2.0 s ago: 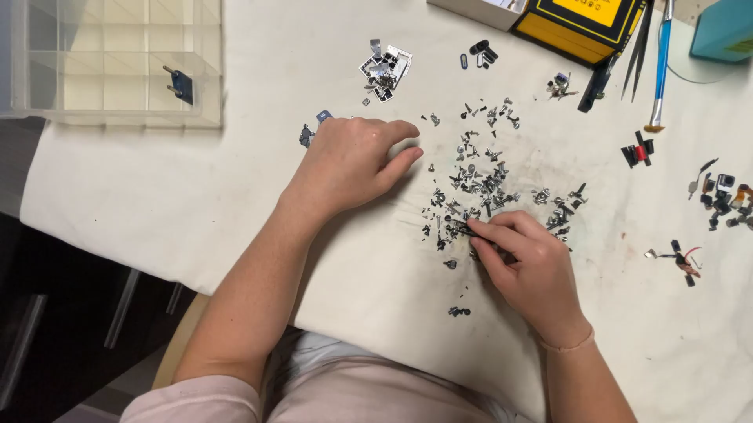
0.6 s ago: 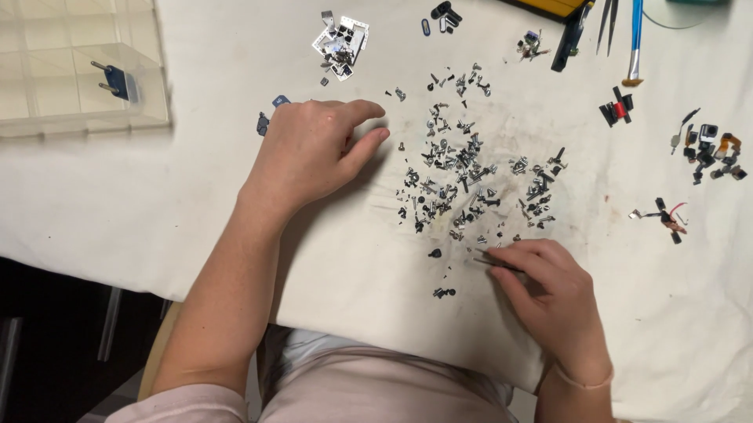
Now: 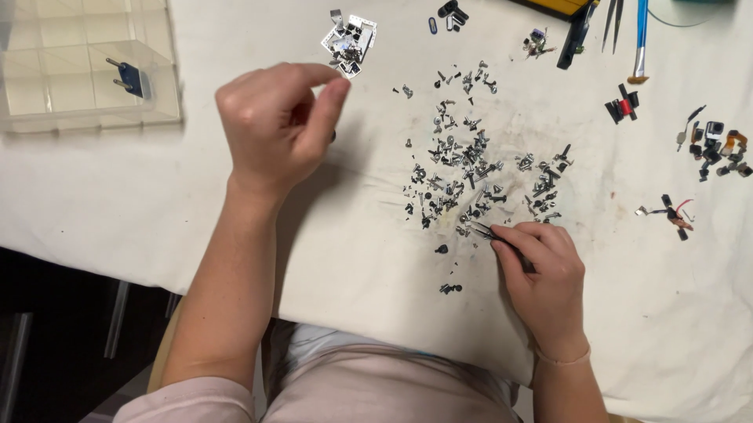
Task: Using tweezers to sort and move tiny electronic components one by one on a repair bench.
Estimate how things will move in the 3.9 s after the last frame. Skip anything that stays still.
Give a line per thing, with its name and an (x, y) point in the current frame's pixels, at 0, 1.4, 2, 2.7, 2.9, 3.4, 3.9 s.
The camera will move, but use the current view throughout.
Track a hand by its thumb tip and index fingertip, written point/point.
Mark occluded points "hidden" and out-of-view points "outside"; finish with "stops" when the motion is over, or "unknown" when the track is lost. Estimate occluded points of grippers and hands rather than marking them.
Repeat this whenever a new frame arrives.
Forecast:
black curved tweezers: (508, 247) (478, 220) (475, 295) (470, 294) stops
left hand: (337, 75)/(339, 90) (233, 17)/(267, 54) (256, 23)/(274, 65) stops
right hand: (498, 239)/(494, 228) (454, 217)/(457, 197) (481, 294)/(472, 283) (476, 293)/(467, 283) stops

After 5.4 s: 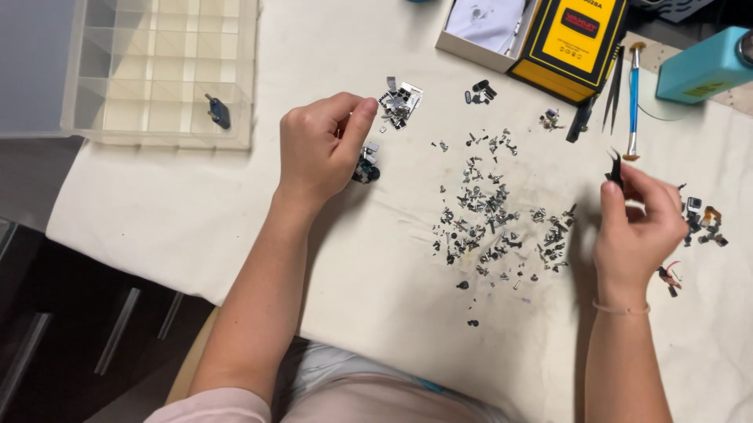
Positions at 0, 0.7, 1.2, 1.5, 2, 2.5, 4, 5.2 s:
black curved tweezers: (615, 175) (664, 226) (625, 241) (608, 242) (611, 236) (582, 234) (565, 234) (589, 142)
left hand: (367, 103)/(366, 128) (369, 116)/(374, 130) (368, 114)/(375, 129) (369, 113)/(375, 128) (370, 112)/(377, 127) (374, 112)/(378, 128) stops
right hand: (614, 183)/(624, 166) (671, 225)/(695, 227) (609, 231)/(614, 218) (597, 237)/(596, 225) (598, 231)/(601, 217) (572, 226)/(570, 213) (566, 228)/(559, 219) (576, 137)/(577, 126)

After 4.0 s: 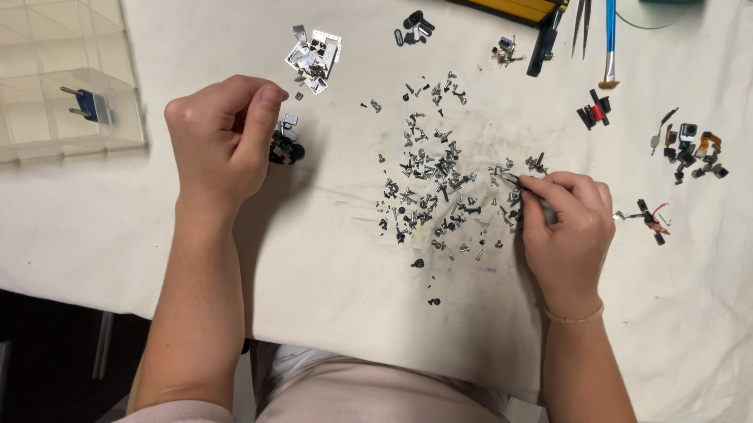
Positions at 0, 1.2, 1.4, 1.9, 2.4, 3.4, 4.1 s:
black curved tweezers: (532, 195) (557, 77) (566, 84) (563, 130) (532, 133) (519, 145) (503, 145)
right hand: (532, 188)/(523, 178) (541, 73)/(541, 58) (554, 81)/(553, 64) (570, 129)/(600, 126) (543, 131)/(567, 124) (542, 138)/(561, 139) (526, 137)/(545, 137)

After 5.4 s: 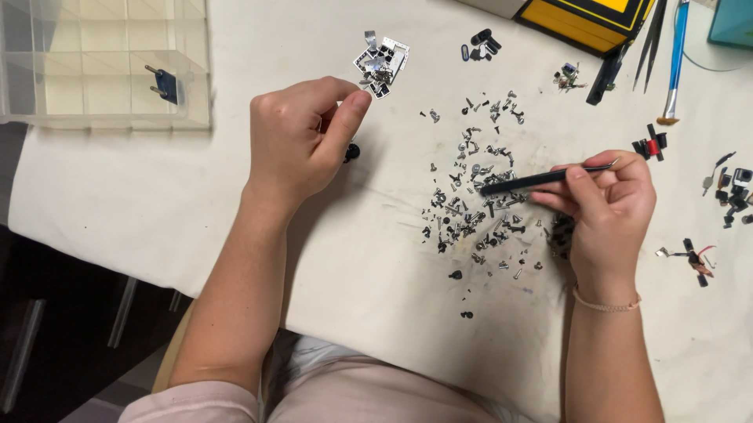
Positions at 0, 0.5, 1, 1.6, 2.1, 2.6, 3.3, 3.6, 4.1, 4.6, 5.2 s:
black curved tweezers: (546, 179) (557, 185) (520, 193) (511, 207) (498, 188) (506, 167) (512, 151) (527, 153) (525, 168) (567, 232) (552, 260)
left hand: (358, 93)/(357, 114) (358, 91)/(357, 113) (361, 94)/(360, 115) (365, 96)/(362, 115) (366, 96)/(364, 114) (366, 95)/(363, 114) (363, 98)/(365, 113) (368, 102)/(371, 114) (457, 173)/(457, 186) (477, 226)/(469, 229) (404, 128)/(395, 137)
right hand: (576, 168)/(594, 166) (581, 169)/(597, 166) (542, 178)/(554, 172) (533, 187)/(532, 158) (524, 178)/(539, 176) (534, 155)/(549, 156) (542, 141)/(558, 142) (560, 145)/(577, 145) (553, 158)/(573, 157) (526, 229)/(503, 218) (547, 269)/(540, 237)

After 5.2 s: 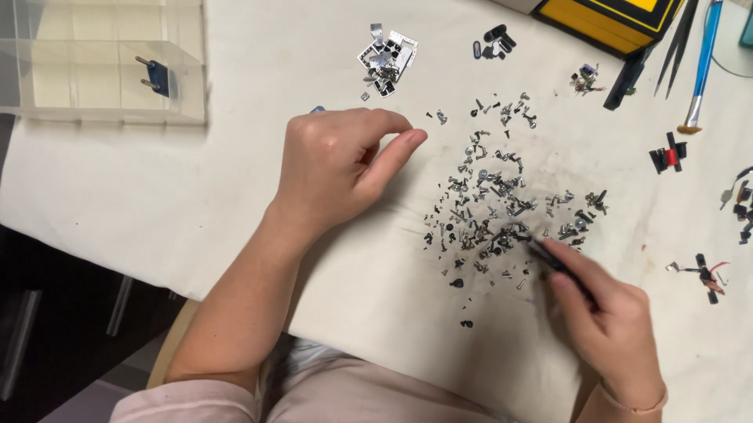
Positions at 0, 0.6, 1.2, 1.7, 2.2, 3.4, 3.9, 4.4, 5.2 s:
black curved tweezers: (562, 269) (516, 266) (536, 268) (596, 298) (621, 292) (587, 275) (695, 277) (623, 255) (644, 256)
left hand: (415, 131)/(405, 138) (402, 110)/(392, 132) (404, 113)/(391, 135) (404, 114)/(394, 133) (405, 115)/(393, 136) (407, 115)/(398, 131) (406, 118)/(398, 138) stops
right hand: (557, 279)/(551, 245) (532, 284)/(519, 255) (539, 279)/(552, 268) (607, 294)/(627, 270) (585, 258)/(606, 253) (554, 248)/(562, 240) (670, 239)/(694, 256) (607, 235)/(613, 238) (626, 235)/(631, 239)

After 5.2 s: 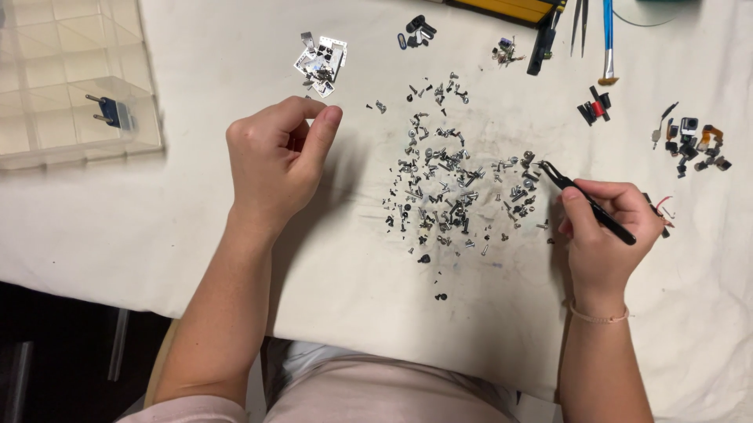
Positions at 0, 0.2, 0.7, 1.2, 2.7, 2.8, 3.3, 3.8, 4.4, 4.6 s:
black curved tweezers: (589, 204) (598, 204) (584, 200) (607, 221) (561, 249) (562, 251) (528, 253) (509, 241) (504, 237) (505, 252)
right hand: (571, 188)/(576, 190) (582, 188)/(585, 189) (570, 186)/(574, 186) (585, 216)/(585, 210) (542, 239)/(532, 236) (537, 238)/(530, 236) (501, 243)/(495, 230) (489, 231)/(482, 217) (482, 230)/(476, 215) (484, 237)/(471, 234)

